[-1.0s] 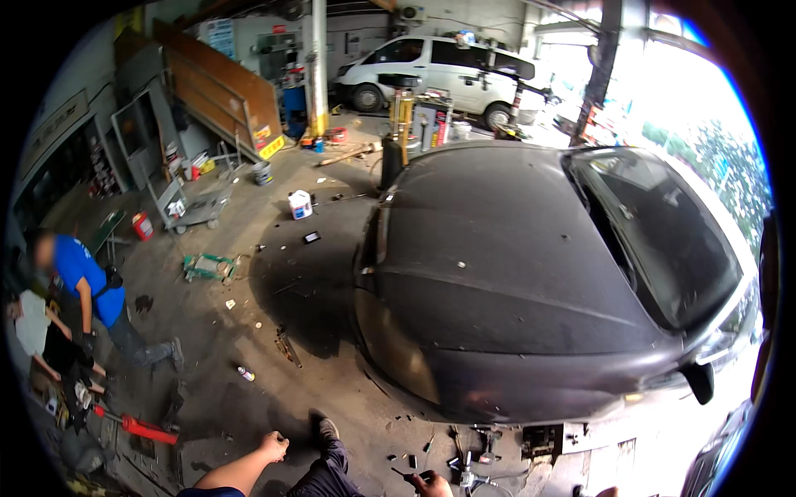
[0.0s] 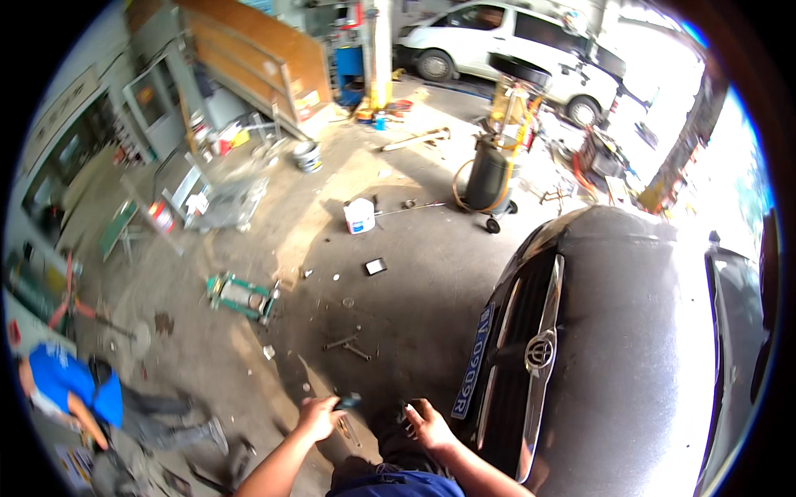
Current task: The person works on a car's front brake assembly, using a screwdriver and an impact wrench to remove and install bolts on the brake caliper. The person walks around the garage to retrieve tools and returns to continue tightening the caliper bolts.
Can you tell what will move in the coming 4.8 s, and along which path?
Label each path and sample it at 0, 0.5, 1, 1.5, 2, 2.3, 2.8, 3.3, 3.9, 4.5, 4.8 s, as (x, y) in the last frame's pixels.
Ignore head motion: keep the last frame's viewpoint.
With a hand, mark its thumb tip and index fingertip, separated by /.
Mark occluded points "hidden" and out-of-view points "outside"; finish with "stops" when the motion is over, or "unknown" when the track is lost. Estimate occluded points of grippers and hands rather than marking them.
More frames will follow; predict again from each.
screwdriver with teal and black handle: (347, 401) (404, 247) (436, 159) (368, 199) (387, 149) (406, 119) (375, 106) (401, 93) (408, 68) (388, 57) (380, 53)
small black socket tool: (408, 416) (473, 276) (523, 227) (517, 195) (500, 154) (492, 137) (481, 116) (476, 92) hidden hidden hidden
left hand: (344, 413)/(338, 405) (305, 359)/(295, 362) (437, 162)/(434, 161) (373, 202)/(363, 204) (391, 149)/(381, 150) (409, 118)/(403, 121) (378, 106)/(375, 108) (403, 92)/(399, 95) (410, 67)/(406, 69) (398, 63)/(397, 66) (382, 52)/(380, 54)
right hand: (407, 407)/(410, 405) (471, 268)/(473, 273) (518, 221)/(518, 229) (514, 191)/(515, 197) (505, 196)/(506, 202) (471, 177)/(473, 182) (478, 114)/(479, 118) (474, 91)/(475, 93) (457, 85)/(457, 87) (436, 61)/(436, 62) (427, 64)/(428, 65)

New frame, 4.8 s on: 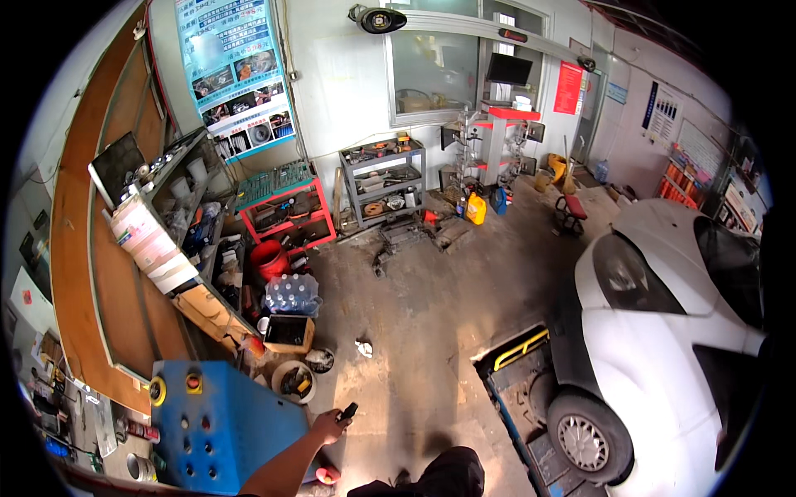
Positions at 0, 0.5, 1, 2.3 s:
screwdriver with teal and black handle: (347, 413) (344, 371) (359, 282) (393, 208)
small black socket tool: hidden hidden (503, 251) (424, 189)
left hand: (351, 421)/(344, 420) (353, 372)/(343, 378) (365, 281)/(354, 289) (397, 204)/(395, 211)
right hand: outside (537, 346)/(539, 347) (497, 253)/(499, 252) (423, 188)/(425, 189)

